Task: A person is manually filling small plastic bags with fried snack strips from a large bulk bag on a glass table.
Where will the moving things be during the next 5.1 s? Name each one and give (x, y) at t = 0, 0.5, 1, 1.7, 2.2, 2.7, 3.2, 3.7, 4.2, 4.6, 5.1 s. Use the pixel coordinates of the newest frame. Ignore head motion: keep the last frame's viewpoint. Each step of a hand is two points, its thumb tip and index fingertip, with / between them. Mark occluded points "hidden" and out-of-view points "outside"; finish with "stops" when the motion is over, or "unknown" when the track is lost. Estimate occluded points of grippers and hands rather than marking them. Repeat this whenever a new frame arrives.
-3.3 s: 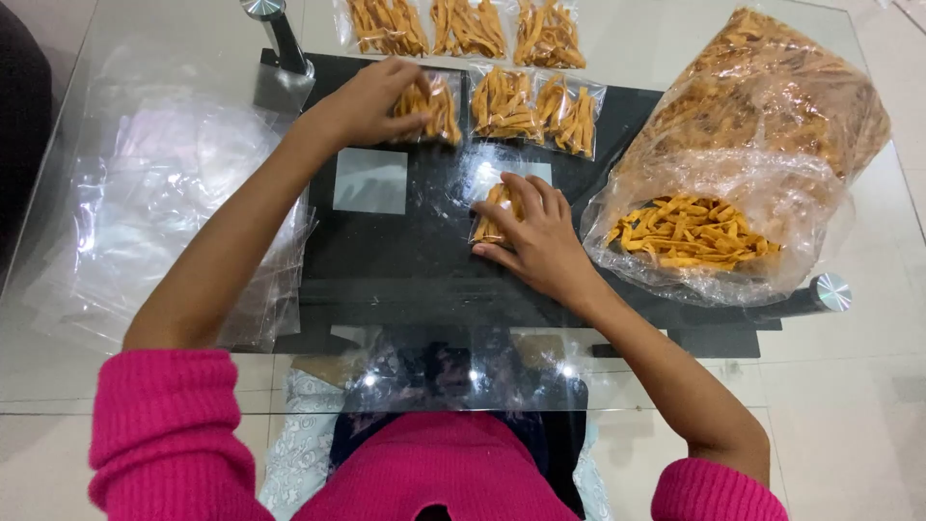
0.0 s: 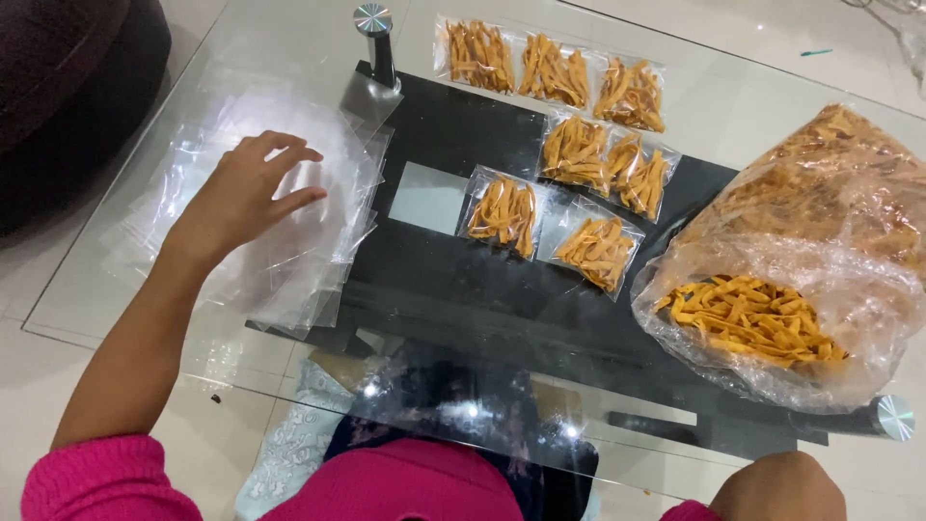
small clear plastic bag: hidden (296, 198) (486, 233) (491, 255) (499, 245) (491, 234) (439, 338) (452, 316) (452, 310) (456, 311) (459, 314)
left hand: (318, 191)/(315, 159) (307, 196)/(311, 188) (450, 215)/(434, 191) (447, 240)/(443, 228) (433, 213)/(427, 209) (432, 214)/(417, 177) (466, 314)/(476, 280) (457, 268)/(460, 262) (456, 262)/(456, 256) (461, 274)/(462, 269) (466, 280)/(471, 268)

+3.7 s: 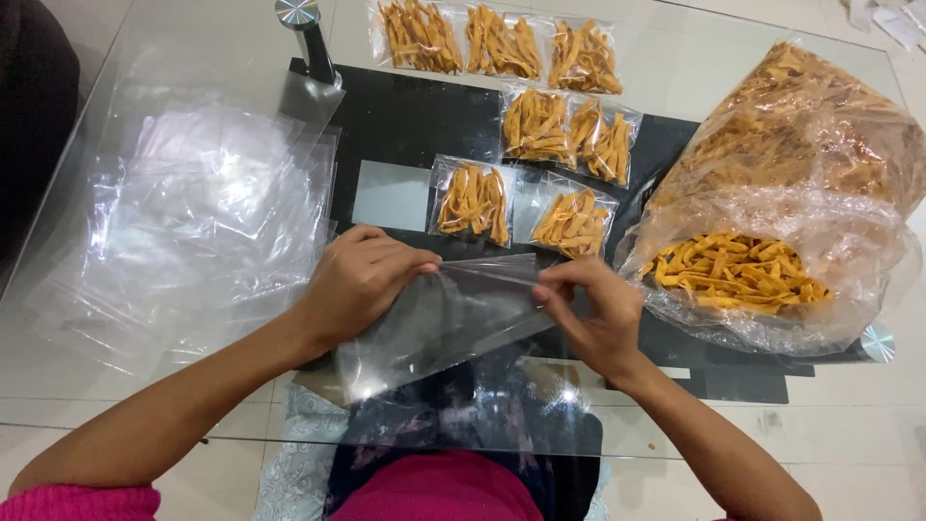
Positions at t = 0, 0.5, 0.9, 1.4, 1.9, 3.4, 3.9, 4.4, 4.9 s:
small clear plastic bag: (437, 318) (437, 312) (440, 312) (444, 315) (435, 319) (454, 270) (441, 246) (444, 256) (448, 265)
left hand: (434, 267)/(436, 259) (432, 261)/(431, 254) (439, 273)/(440, 266) (445, 278)/(449, 264) (442, 278)/(447, 266) (448, 331)/(458, 233) (411, 242)/(432, 206) (409, 241)/(435, 207) (413, 254)/(439, 215)
right hand: (535, 285)/(544, 269) (523, 287)/(535, 278) (525, 284)/(547, 254) (545, 273)/(550, 259) (509, 316)/(501, 298) (523, 305)/(500, 270) (685, 267)/(692, 299) (728, 245)/(728, 262) (723, 227)/(725, 236)

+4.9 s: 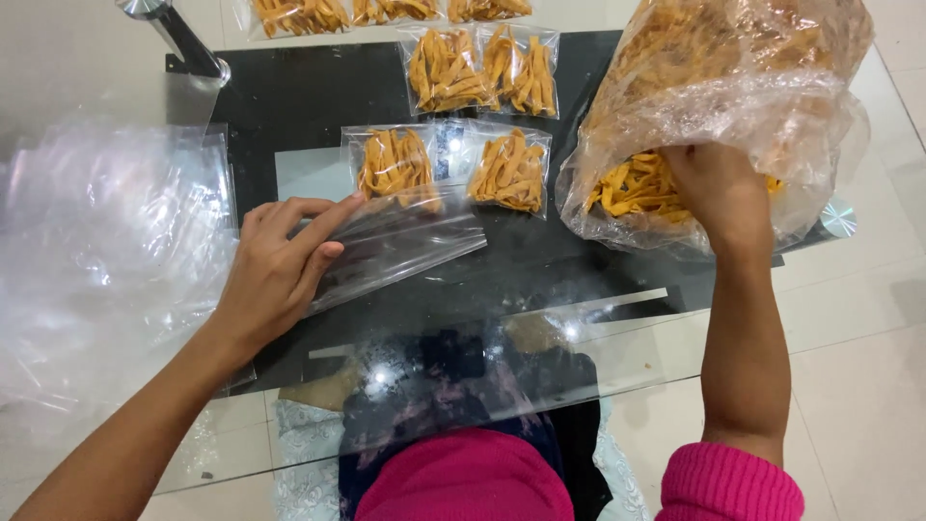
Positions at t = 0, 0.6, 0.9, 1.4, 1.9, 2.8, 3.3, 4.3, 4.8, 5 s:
fried snack strip: hidden (594, 203) (486, 223) (446, 266) (380, 256) (344, 265) (344, 267) (317, 288) (341, 285) (344, 280)
fried snack strip: hidden hidden hidden hidden hidden hidden hidden hidden (560, 217) (530, 208)
left hand: (335, 246)/(354, 196) (336, 248)/(358, 199) (338, 256)/(368, 206) (336, 256)/(368, 211) (336, 253)/(365, 210) (328, 251)/(356, 205) (330, 249)/(363, 206) (354, 288)/(355, 233) (331, 267)/(335, 201) (333, 267)/(338, 201)
right hand: (665, 137)/(670, 146) (627, 215)/(660, 197) (540, 222)/(534, 204) (494, 251)/(489, 251) (505, 239)/(483, 227) (658, 161)/(670, 164) (611, 167)/(612, 172) (727, 167)/(726, 167) (628, 193)/(634, 196) (578, 220)/(587, 217)

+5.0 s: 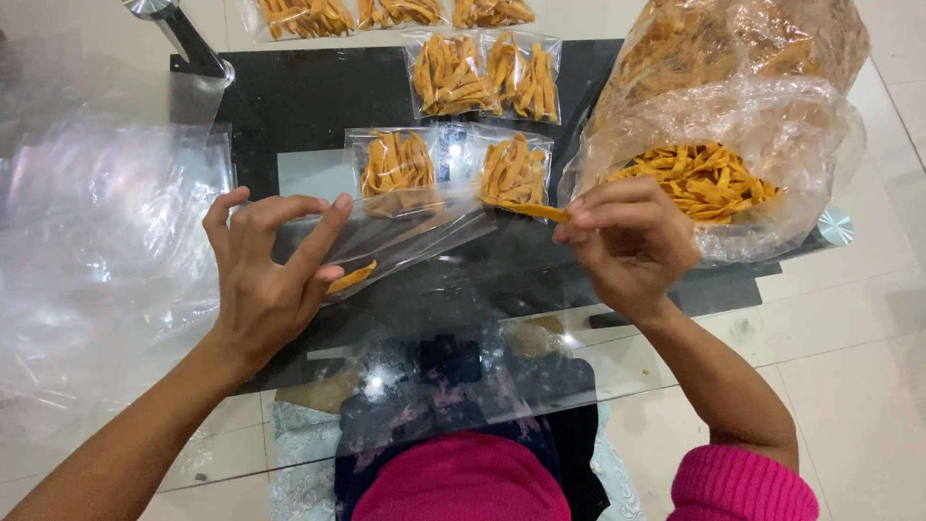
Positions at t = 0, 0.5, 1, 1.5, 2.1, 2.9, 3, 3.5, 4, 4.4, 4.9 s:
small clear plastic bag: (379, 243) (386, 245) (322, 183) (339, 196) (365, 214) (391, 260) (394, 261) (396, 263) (380, 225) (382, 222) (385, 239)
fried snack strip: (347, 279) (347, 279) (329, 261) (311, 243) (331, 251) hidden hidden hidden hidden hidden hidden
fried snack strip: (532, 210) (547, 217) (306, 247) (303, 228) (323, 235) hidden hidden hidden hidden hidden hidden
fried snack strip: hidden hidden hidden hidden hidden (453, 266) (458, 256) (451, 252) (371, 238) hidden hidden
left hand: (336, 266)/(342, 201) (338, 264)/(344, 200) (254, 231)/(251, 156) (277, 222)/(280, 156) (305, 230)/(318, 171) (353, 271)/(373, 211) (355, 277)/(375, 214) (368, 282)/(383, 218) (309, 249)/(323, 179) (315, 243)/(326, 182) (325, 254)/(341, 192)
right hand: (580, 222)/(589, 219) (594, 219)/(611, 222) (614, 204)/(591, 193) (666, 186)/(652, 184) (660, 184)/(653, 174) (505, 246)/(490, 239) (509, 242)/(499, 238) (505, 255)/(502, 249) (536, 231)/(511, 208) (622, 212)/(629, 220) (684, 155)/(680, 178)

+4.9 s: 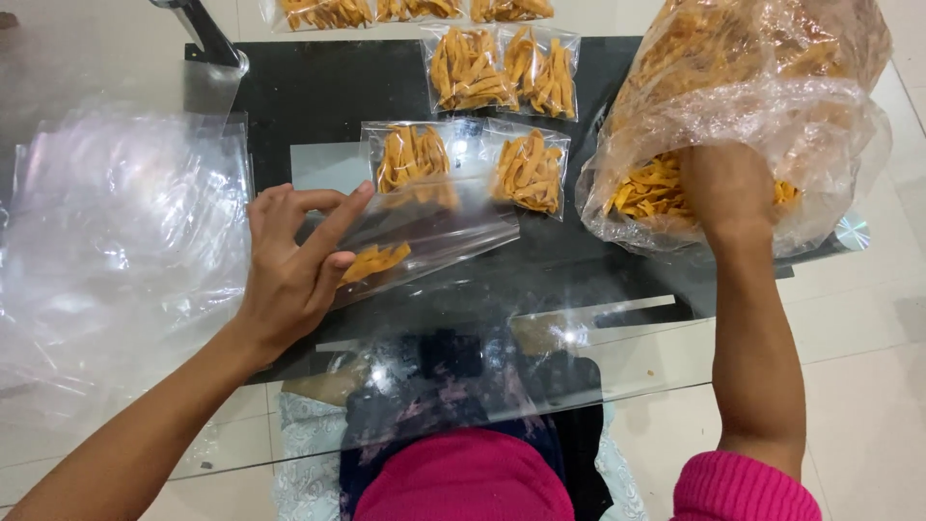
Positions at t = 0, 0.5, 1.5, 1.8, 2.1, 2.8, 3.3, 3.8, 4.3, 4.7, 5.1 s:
small clear plastic bag: (405, 236) (403, 238) (423, 249) (418, 242) (452, 220) (420, 198) (453, 220) (455, 244) (450, 235) (454, 239) (448, 213)
fried snack strip: hidden hidden (464, 225) (427, 261) hidden hidden hidden hidden hidden hidden hidden
left hand: (345, 249)/(362, 188) (349, 252)/(365, 191) (370, 266)/(391, 208) (362, 261)/(381, 200) (366, 278)/(349, 175) (318, 224)/(331, 204) (359, 244)/(351, 175) (371, 275)/(313, 166) (368, 258)/(313, 164) (368, 259)/(316, 157) (360, 247)/(347, 171)
right hand: (701, 157)/(695, 180) (655, 172)/(673, 189) (527, 266)/(487, 222) (502, 270)/(496, 239) (519, 171)/(515, 164) (660, 177)/(573, 179) (520, 247)/(506, 193) (533, 257)/(512, 174) (539, 249)/(501, 217) (545, 255)/(510, 189) (656, 221)/(619, 237)

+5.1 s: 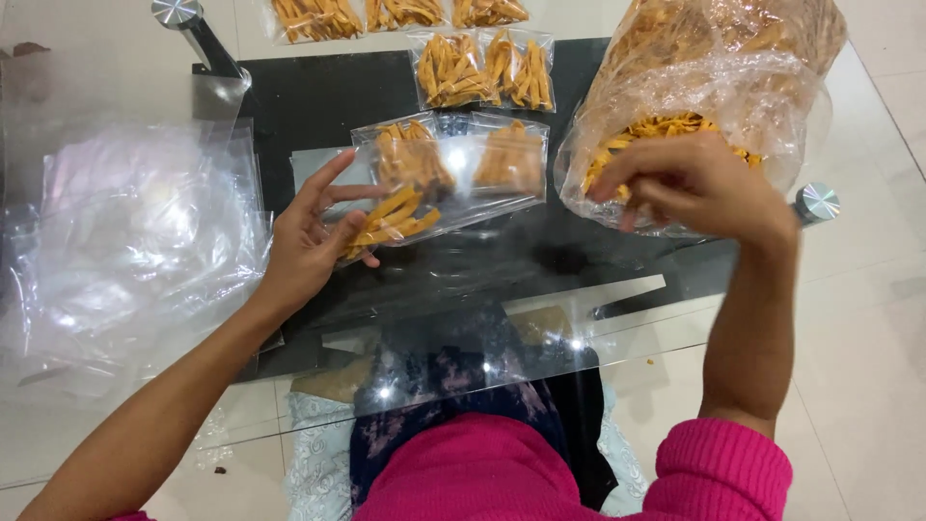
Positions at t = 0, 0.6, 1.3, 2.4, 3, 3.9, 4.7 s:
left hand: (364, 219)/(350, 152) (362, 212)/(348, 145) (362, 211)/(350, 147) (363, 215)/(352, 154) (356, 208)/(353, 151) (356, 211)/(352, 152) (346, 208)/(350, 150)
right hand: (627, 182)/(596, 199) (633, 108)/(628, 117) (650, 126)/(645, 148) (648, 140)/(645, 142) (590, 197)/(584, 200) (594, 207)/(599, 198) (643, 84)/(648, 78)

